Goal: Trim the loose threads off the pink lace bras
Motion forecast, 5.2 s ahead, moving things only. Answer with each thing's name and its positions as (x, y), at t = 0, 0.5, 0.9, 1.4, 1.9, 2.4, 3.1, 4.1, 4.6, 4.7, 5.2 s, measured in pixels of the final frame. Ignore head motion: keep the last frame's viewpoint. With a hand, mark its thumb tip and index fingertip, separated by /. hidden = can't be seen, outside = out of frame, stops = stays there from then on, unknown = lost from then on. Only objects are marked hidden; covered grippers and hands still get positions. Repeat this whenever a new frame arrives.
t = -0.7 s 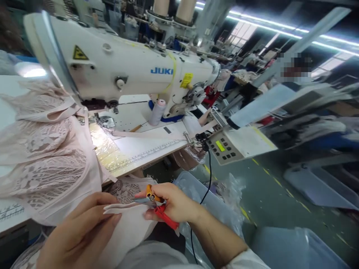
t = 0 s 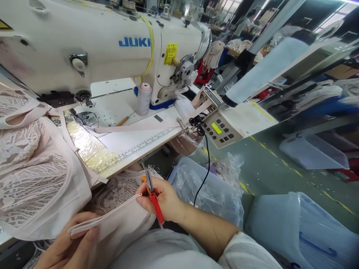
red and orange scissors: (153, 197) (137, 222) (139, 220) (148, 217) (170, 216) (170, 214) (165, 205) (145, 230) (143, 222) (145, 215) (159, 212)
pink lace bra: (115, 220) (87, 241) (96, 241) (99, 241) (84, 246) (83, 246) (87, 245) outside outside outside (87, 243)
right hand: (134, 204)/(141, 197) (129, 226)/(139, 217) (118, 239)/(138, 217) (132, 227)/(145, 217) (170, 243)/(170, 214) (170, 238)/(172, 211) (151, 225)/(171, 206) outside/(141, 222) outside/(127, 237) (124, 248)/(137, 224) (145, 232)/(158, 216)

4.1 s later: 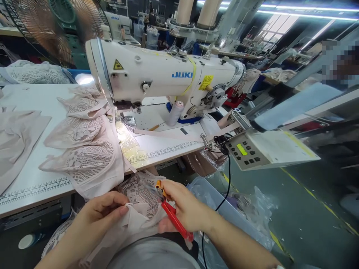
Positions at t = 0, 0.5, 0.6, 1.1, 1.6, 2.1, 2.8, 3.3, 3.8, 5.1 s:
red and orange scissors: (169, 209) (173, 198) (171, 197) (176, 208) (186, 208) (187, 205) (189, 206) (182, 202) (187, 206) (191, 210)
pink lace bra: (115, 224) (129, 227) (133, 225) (117, 211) (118, 205) (120, 202) (121, 200) (121, 199) (121, 201) (117, 207)
left hand: (130, 206)/(129, 209) (135, 204)/(130, 215) (144, 201)/(137, 210) (157, 210)/(148, 217) (154, 205)/(150, 216) (154, 202)/(149, 215) (152, 202)/(148, 213) (147, 208)/(152, 206) (152, 208)/(152, 214) (153, 207)/(153, 221)
right hand: (152, 235)/(164, 205) (148, 225)/(158, 206) (154, 214)/(163, 203) (162, 220)/(173, 213) (184, 233)/(188, 205) (185, 226)/(192, 202) (188, 222)/(198, 205) (178, 226)/(181, 198) (189, 222)/(194, 204) (190, 236)/(196, 209)

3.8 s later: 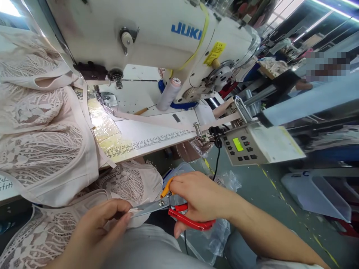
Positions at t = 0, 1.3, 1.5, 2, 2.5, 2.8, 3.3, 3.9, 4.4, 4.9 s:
red and orange scissors: (173, 205) (176, 209) (176, 209) (177, 210) (175, 209) (173, 208) (174, 208) (169, 203) (172, 205) (175, 197)
pink lace bra: (90, 209) (84, 217) (83, 219) (82, 219) (79, 219) (81, 219) (81, 219) (82, 217) (83, 218) (85, 214)
right hand: (174, 222)/(181, 203) (174, 239)/(182, 207) (174, 241)/(184, 209) (170, 233)/(182, 211) (167, 218)/(179, 212) (168, 228)/(179, 208) (167, 230)/(181, 209) (162, 233)/(169, 199) (168, 231)/(174, 202) (159, 223)/(178, 196)

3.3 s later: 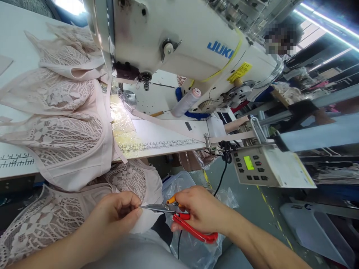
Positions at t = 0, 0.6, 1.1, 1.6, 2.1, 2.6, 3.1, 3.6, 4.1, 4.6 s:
red and orange scissors: (177, 213) (174, 206) (176, 209) (184, 202) (169, 205) (177, 204) (179, 206) stops
pink lace bra: (93, 205) (93, 204) (94, 204) (96, 201) (92, 202) (95, 202) stops
left hand: (146, 211)/(138, 220) (135, 206)/(131, 215) (141, 208)/(141, 218) (142, 204)/(139, 214) (143, 206)/(142, 209) (147, 204)/(141, 222) (149, 205)/(148, 221) (149, 205)/(142, 225) (148, 205)/(140, 224) (148, 202)/(140, 221)
right hand: (169, 233)/(184, 216) (165, 235)/(174, 203) (170, 235)/(178, 206) (167, 224)/(187, 201) (148, 216)/(166, 202) (171, 227)/(175, 197) (173, 228)/(181, 202) (176, 215)/(189, 207) (171, 227)/(183, 203) (172, 221)/(187, 208)

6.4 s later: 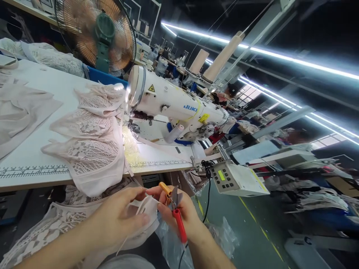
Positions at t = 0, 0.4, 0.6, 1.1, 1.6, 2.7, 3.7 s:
red and orange scissors: (176, 209) (170, 196) (167, 196) (176, 211) (178, 213) (171, 197) (168, 202)
pink lace bra: (93, 228) (121, 218) (120, 210) (122, 205) (122, 205) (122, 209) (108, 215)
left hand: (146, 214)/(149, 195) (152, 196)/(146, 204) (157, 199)/(152, 205) (157, 196)/(149, 202) (157, 197)/(149, 203) (159, 196)/(151, 205) (148, 199)/(138, 207)
right hand: (158, 208)/(163, 212) (151, 204)/(158, 202) (154, 201)/(157, 203) (169, 230)/(179, 214) (171, 230)/(182, 216) (160, 203)/(164, 200) (157, 220)/(169, 209)

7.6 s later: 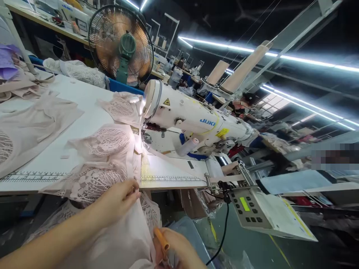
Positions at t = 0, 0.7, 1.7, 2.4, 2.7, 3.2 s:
red and orange scissors: (163, 247) (168, 227) (162, 221) (160, 242) (157, 246) (160, 248)
pink lace bra: (109, 205) (95, 214) (97, 215) (108, 208) (107, 208) (112, 205)
left hand: (137, 191)/(137, 193) (132, 220)/(116, 233) (136, 238)/(142, 254) (133, 214)/(128, 198) (135, 218)/(130, 224) (135, 217)/(127, 216)
right hand: (146, 268)/(160, 257) (164, 260)/(157, 243) (157, 249)/(154, 231) (143, 245)/(152, 241) (143, 257)/(151, 250) outside/(159, 253)

